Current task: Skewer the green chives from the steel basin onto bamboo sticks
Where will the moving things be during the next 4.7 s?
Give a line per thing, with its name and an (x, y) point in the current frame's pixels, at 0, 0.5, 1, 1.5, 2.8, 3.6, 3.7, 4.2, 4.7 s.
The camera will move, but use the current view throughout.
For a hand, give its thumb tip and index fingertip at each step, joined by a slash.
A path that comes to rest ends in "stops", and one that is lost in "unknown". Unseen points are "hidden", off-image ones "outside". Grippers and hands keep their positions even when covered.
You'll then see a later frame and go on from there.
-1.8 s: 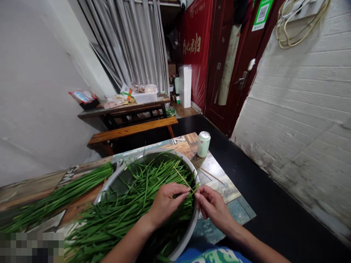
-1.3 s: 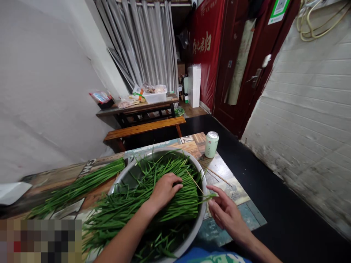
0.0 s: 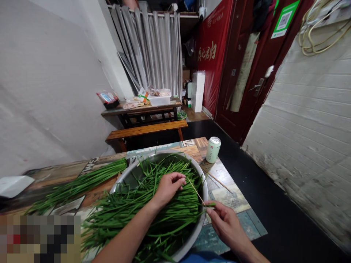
bamboo skewer: (198, 194) (198, 195) (200, 194) (199, 186) (201, 194) stops
small bunch of green chives: (197, 206) (197, 207) (200, 205) (203, 198) (200, 205) stops
left hand: (187, 179)/(187, 179) (186, 180)/(187, 180) (188, 181)/(190, 181) (200, 198)/(205, 197) (187, 179)/(188, 183) (186, 178)/(188, 178) (187, 178)/(188, 179) (189, 181)/(191, 181) (188, 182)/(191, 180)

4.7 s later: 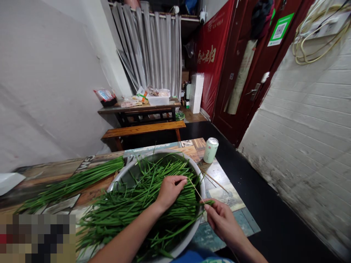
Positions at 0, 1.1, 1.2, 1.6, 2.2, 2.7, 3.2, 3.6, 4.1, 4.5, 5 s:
bamboo skewer: (198, 193) (197, 183) (197, 184) (199, 189) (198, 191) (198, 192) (199, 191) (197, 182) (199, 188) (198, 190) (197, 191)
small bunch of green chives: (197, 205) (196, 195) (195, 196) (196, 200) (196, 203) (196, 203) (196, 202) (198, 197) (195, 200) (195, 202) (194, 203)
left hand: (187, 180)/(189, 179) (193, 189)/(197, 190) (188, 185)/(191, 184) (186, 189)/(187, 190) (186, 178)/(188, 177) (186, 179)/(189, 179) (191, 186)/(195, 184) (198, 196)/(205, 194) (184, 186)/(185, 186) (183, 189)/(185, 184) (183, 187)/(183, 187)
right hand: (205, 204)/(201, 203) (203, 196)/(201, 194) (204, 197)/(202, 196) (206, 202)/(204, 200) (204, 202)/(202, 202) (204, 203)/(201, 203) (205, 202)/(201, 202) (204, 197)/(202, 193) (205, 202)/(201, 199) (204, 203)/(201, 201) (204, 204)/(201, 202)

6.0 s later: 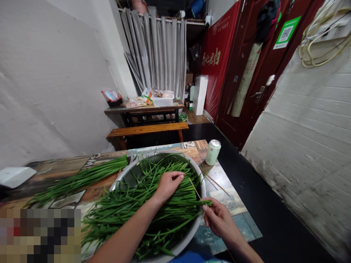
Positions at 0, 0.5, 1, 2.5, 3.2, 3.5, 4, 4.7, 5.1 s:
left hand: (185, 176)/(186, 175) (187, 179)/(188, 178) (188, 179)/(188, 178) (184, 188)/(184, 185) (184, 178)/(188, 176) (186, 178)/(189, 177) (187, 182)/(191, 179) (183, 185)/(185, 185) (182, 186)/(182, 185)

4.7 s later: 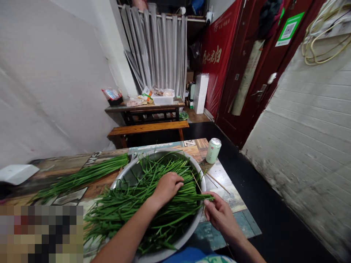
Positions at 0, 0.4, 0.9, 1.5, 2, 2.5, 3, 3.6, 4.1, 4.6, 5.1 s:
left hand: (183, 182)/(186, 182) (182, 183)/(183, 182) (181, 180)/(182, 182) (186, 176)/(188, 175) (186, 175)/(188, 172) (187, 176)/(188, 173) (190, 186)/(195, 183) (182, 181)/(184, 180) (184, 178)/(186, 178) (186, 174)/(188, 171) (186, 176)/(189, 172)

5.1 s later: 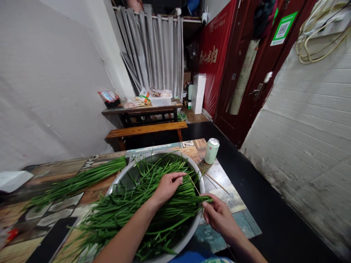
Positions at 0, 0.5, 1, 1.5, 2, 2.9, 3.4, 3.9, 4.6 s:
left hand: (184, 178)/(187, 174) (185, 178)/(189, 175) (186, 179)/(188, 176) (190, 188)/(194, 187) (182, 183)/(184, 181) (182, 185)/(182, 185) (184, 181)/(186, 179) stops

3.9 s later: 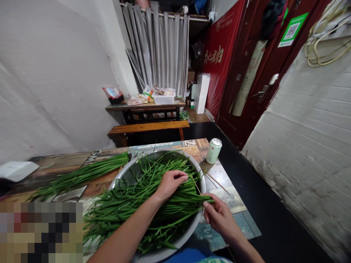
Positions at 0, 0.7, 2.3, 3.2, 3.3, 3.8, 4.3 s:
bamboo skewer: (199, 190) (198, 190) (200, 188) (193, 183) (194, 181) (194, 187) (195, 185)
small bunch of green chives: (194, 199) (193, 200) (194, 200) (184, 200) (185, 197) (187, 202) (189, 205)
left hand: (188, 177)/(188, 177) (188, 177)/(189, 176) (185, 182)/(189, 178) (140, 198)/(138, 202) (159, 177)/(158, 182) (175, 180)/(176, 181) (172, 183)/(174, 184)
right hand: (204, 201)/(199, 197) (204, 202)/(200, 198) (207, 202)/(202, 194) (196, 194)/(193, 192) (196, 192)/(194, 192) (197, 197)/(197, 205) (200, 194)/(202, 203)

